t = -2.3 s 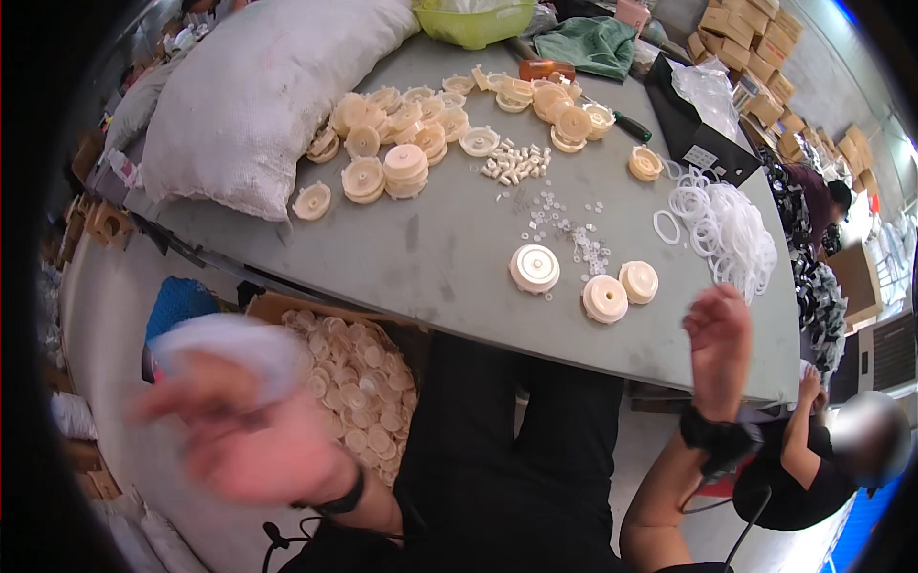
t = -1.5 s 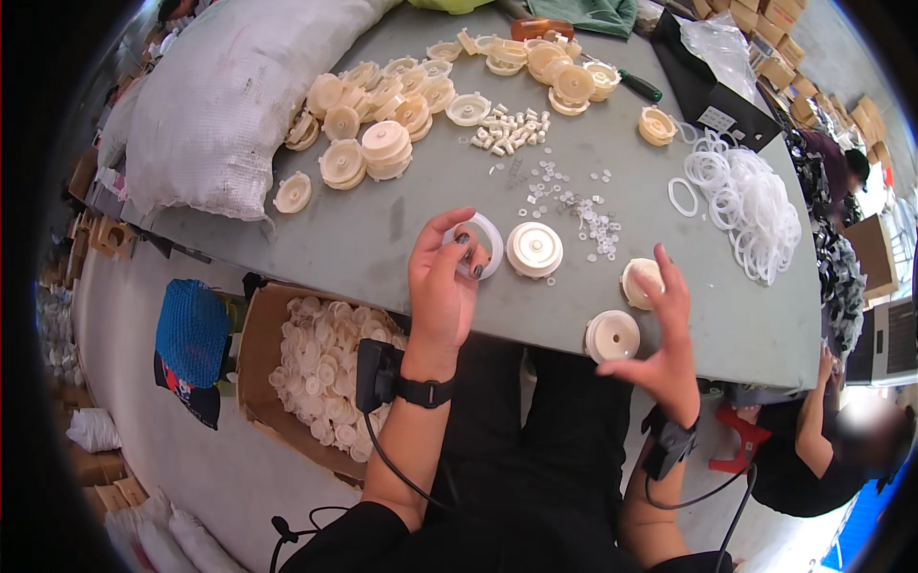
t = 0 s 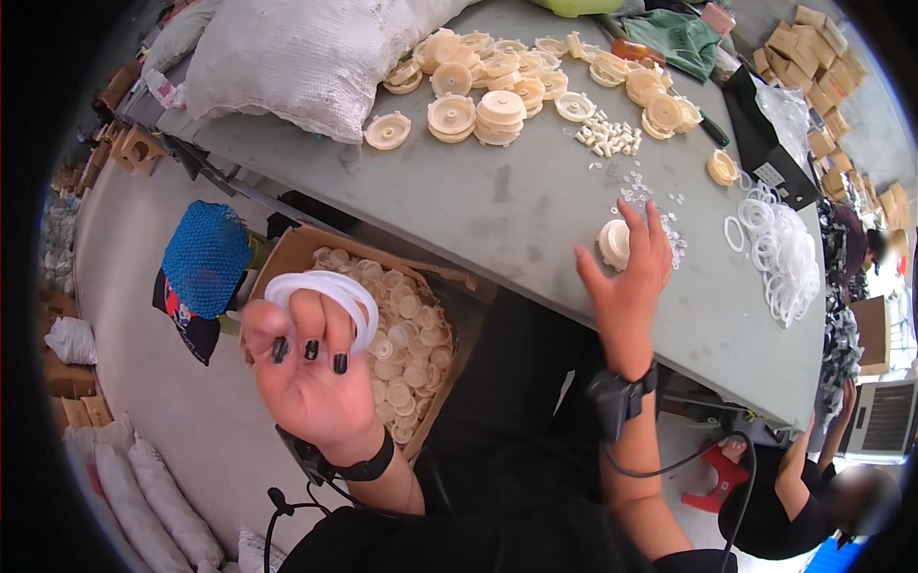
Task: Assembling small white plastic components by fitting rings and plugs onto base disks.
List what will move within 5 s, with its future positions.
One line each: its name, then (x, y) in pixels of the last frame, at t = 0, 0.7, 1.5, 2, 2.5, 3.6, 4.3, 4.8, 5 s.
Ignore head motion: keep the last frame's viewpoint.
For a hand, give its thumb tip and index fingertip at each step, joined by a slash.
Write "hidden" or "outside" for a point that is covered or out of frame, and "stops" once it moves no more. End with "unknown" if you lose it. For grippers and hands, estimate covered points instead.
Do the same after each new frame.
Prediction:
bunch of translucent white rings: (324, 308) (499, 305) (619, 285) (676, 294) stops
cream disk with center plug: (501, 110) (501, 110) (505, 114) (585, 228) (509, 200) (520, 204) stops
cream plastic disk: (450, 115) (450, 115) (450, 115) (450, 115) (450, 115) (450, 108) (446, 150) stops
cream disk with center hole: (452, 130) (452, 130) (452, 130) (452, 130) (452, 130) hidden (389, 126) (474, 134) (527, 168)
left hand: (282, 349)/(278, 326) (470, 303)/(493, 243) (513, 139)/(499, 94) (582, 250)/(582, 189) (513, 220)/(496, 163) (448, 138)/(443, 111) (422, 127)/(398, 135) (493, 155)/(465, 109) (531, 187)/(513, 141)
right hand: (588, 255)/(616, 215) (555, 310)/(538, 274) (629, 270)/(628, 262) (678, 273)/(675, 266) stops

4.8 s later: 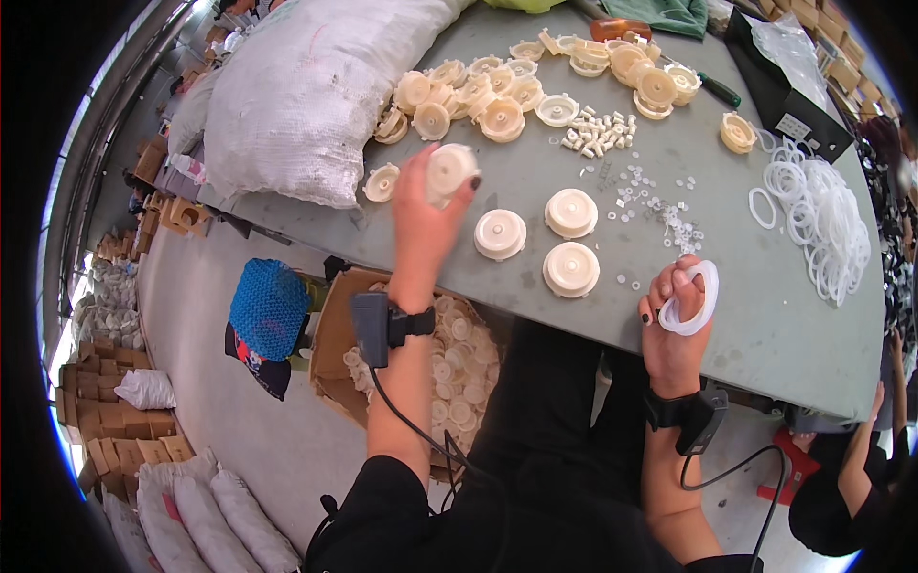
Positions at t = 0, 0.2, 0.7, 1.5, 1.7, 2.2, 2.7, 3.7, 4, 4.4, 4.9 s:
bunch of translucent white rings: (691, 297) (692, 297) (616, 307) (652, 299) (665, 299) (654, 304) (637, 304) (563, 324) (541, 322) (533, 332) (557, 339)
cream disk with center hole: (452, 172) (519, 188) (510, 188) (601, 139) (614, 151) (693, 132) (692, 122) stops
left hand: (475, 187)/(437, 149) (527, 206)/(501, 163) (608, 330)/(601, 285) (588, 155)/(584, 123) (587, 142)/(625, 150) (709, 151)/(679, 115) (638, 304)/(648, 259) (525, 316)/(543, 290) (519, 325)/(528, 291) (502, 316)/(510, 300) (544, 317)/(566, 312)

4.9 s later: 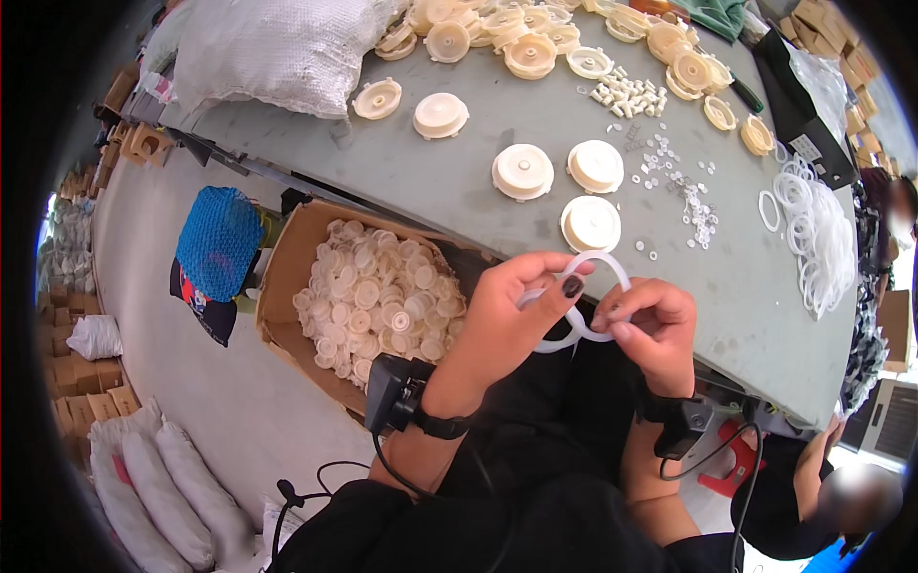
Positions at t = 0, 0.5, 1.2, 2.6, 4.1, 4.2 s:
bunch of translucent white rings: (577, 301) (573, 226) (568, 234) (571, 254) hidden hidden
cream plastic disk: (590, 225) (590, 225) (590, 211) (592, 251) (605, 239) (611, 237)
left hand: (571, 274)/(585, 272) (561, 223)/(549, 215) (559, 227)/(556, 212) (563, 244)/(554, 235) (603, 266)/(592, 217) (608, 264)/(596, 215)
right hand: (627, 326)/(618, 301) (624, 228)/(625, 222) (625, 237)/(623, 231) (628, 246)/(630, 238) (631, 231)/(623, 219) (635, 230)/(627, 217)

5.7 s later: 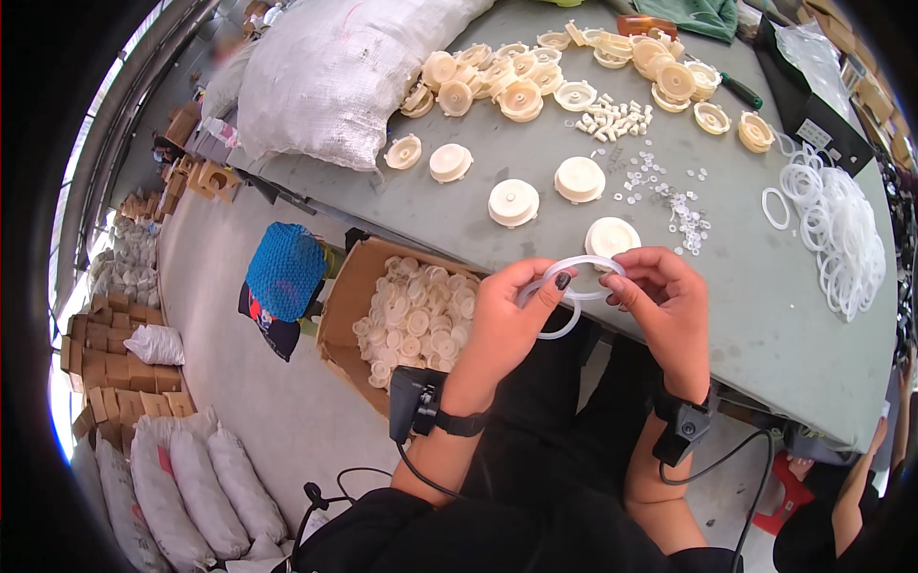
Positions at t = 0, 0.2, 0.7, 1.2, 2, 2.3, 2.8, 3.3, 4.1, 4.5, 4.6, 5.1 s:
bunch of translucent white rings: (571, 291) (555, 289) (502, 212) (516, 193) (519, 217) (512, 235) (497, 244) (485, 236) (538, 289) stops
cream disk with center plug: (514, 202) (514, 202) (514, 202) (524, 200) (527, 235) (529, 234) (523, 230) (503, 238) stops
left hand: (566, 277)/(570, 275) (549, 278)/(556, 276) (495, 209)/(488, 206) (495, 202)/(498, 196) (497, 220)/(493, 222) (503, 218)/(495, 220) (494, 217)/(495, 212) (485, 213)/(494, 202) (525, 213)/(526, 209) (515, 223)/(519, 214) (513, 221)/(518, 212) (513, 225)/(525, 221)
right hand: (613, 277)/(616, 265) (595, 273)/(600, 264) (539, 206)/(549, 201) (550, 191)/(557, 184) (552, 210)/(551, 210) (553, 209)/(557, 208) (557, 211)/(555, 204) (511, 245)/(514, 232) (556, 280)/(540, 233) (553, 273)/(550, 256) stops

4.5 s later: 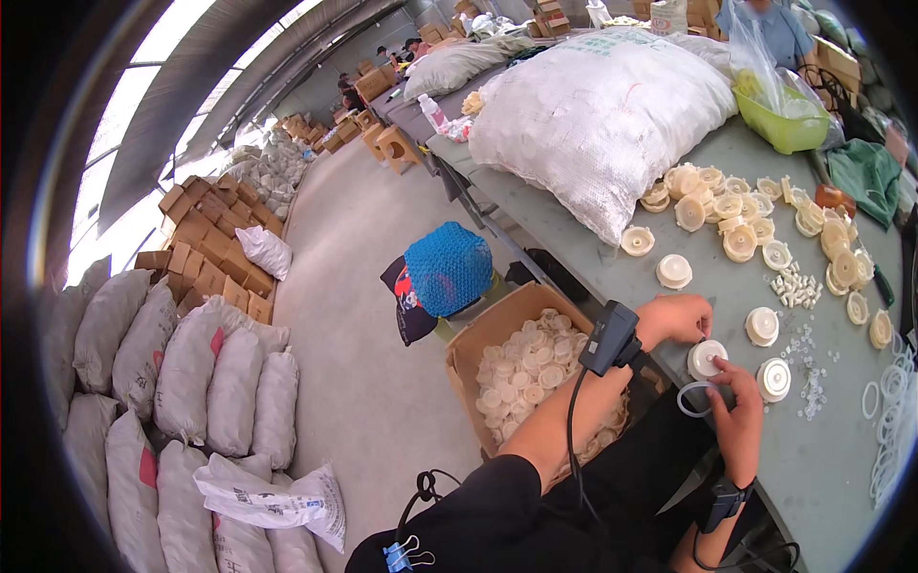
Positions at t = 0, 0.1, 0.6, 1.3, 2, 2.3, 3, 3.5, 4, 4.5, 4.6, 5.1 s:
bunch of translucent white rings: (696, 398) (696, 399) (698, 399) (701, 400) (771, 376) (780, 385) (771, 307) (761, 334) (762, 332) hidden hidden hidden
cream disk with center plug: (707, 360) (707, 360) (707, 360) (707, 360) (735, 375) (758, 389) stops
cream plastic disk: (762, 327) (762, 327) (762, 327) (762, 327) (762, 327) (762, 327) (762, 327) (762, 327) (760, 336) (717, 340) (717, 340) (723, 344)
left hand: (697, 341)/(700, 335) (697, 339)/(701, 333) (695, 342)/(704, 343) (699, 342)/(702, 337) (726, 403)/(735, 346) (764, 406)/(765, 345) (757, 306)/(755, 301) (755, 316)/(751, 307) (753, 322)/(749, 317) (709, 320)/(708, 317) (709, 319)/(709, 315) (713, 317)/(714, 312)
right hand: (714, 396)/(719, 382) (714, 396)/(719, 382) (713, 397)/(719, 383) (715, 400)/(723, 386) (790, 388)/(790, 380) (802, 393)/(799, 391) (801, 390)/(799, 380) (798, 389)/(794, 381) (771, 336)/(776, 316) (734, 331)/(733, 332) (736, 331)/(734, 333) (742, 333)/(743, 337)

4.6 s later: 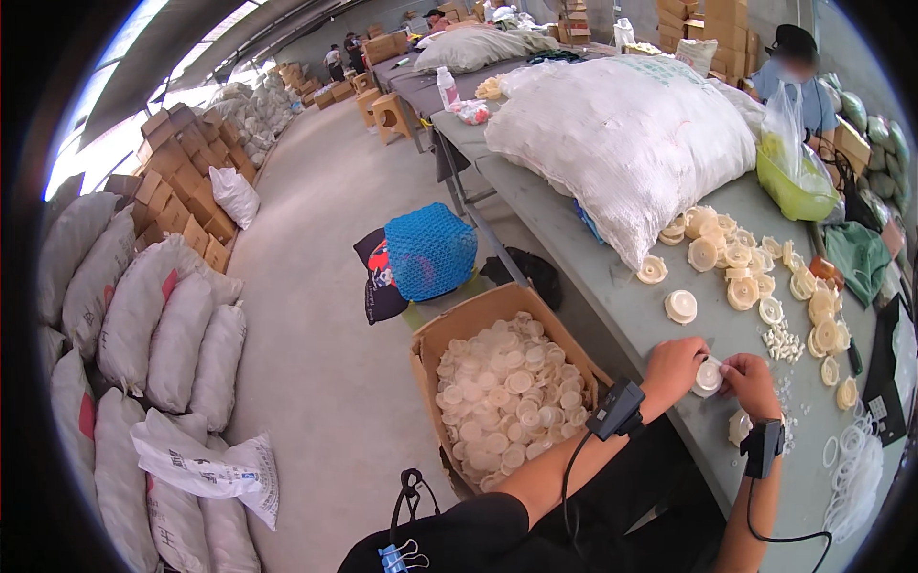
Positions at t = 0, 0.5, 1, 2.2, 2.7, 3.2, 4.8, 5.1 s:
cream disk with center plug: (740, 428) (740, 428) (740, 428) (758, 422) hidden hidden hidden hidden
cream plastic disk: (680, 307) (680, 307) (680, 307) (680, 307) (680, 307) (683, 316) (753, 393) (739, 401)
cream disk with center hole: (651, 269) (651, 269) (651, 269) (651, 269) (651, 269) (651, 273) (708, 379) (708, 379)
left hand: (703, 356)/(703, 353) (706, 354)/(707, 350) (703, 397)/(705, 362) (692, 390)/(696, 345) (538, 404)/(526, 363) (662, 302)/(661, 279) (710, 378)/(704, 355) (696, 399)/(704, 361)
right hand: (724, 371)/(721, 373) (728, 374)/(727, 377) (719, 374)/(716, 375) (737, 446)/(772, 406) (554, 423)/(575, 379) (676, 328)/(691, 298) (736, 410)/(767, 378) (729, 415)/(756, 382)

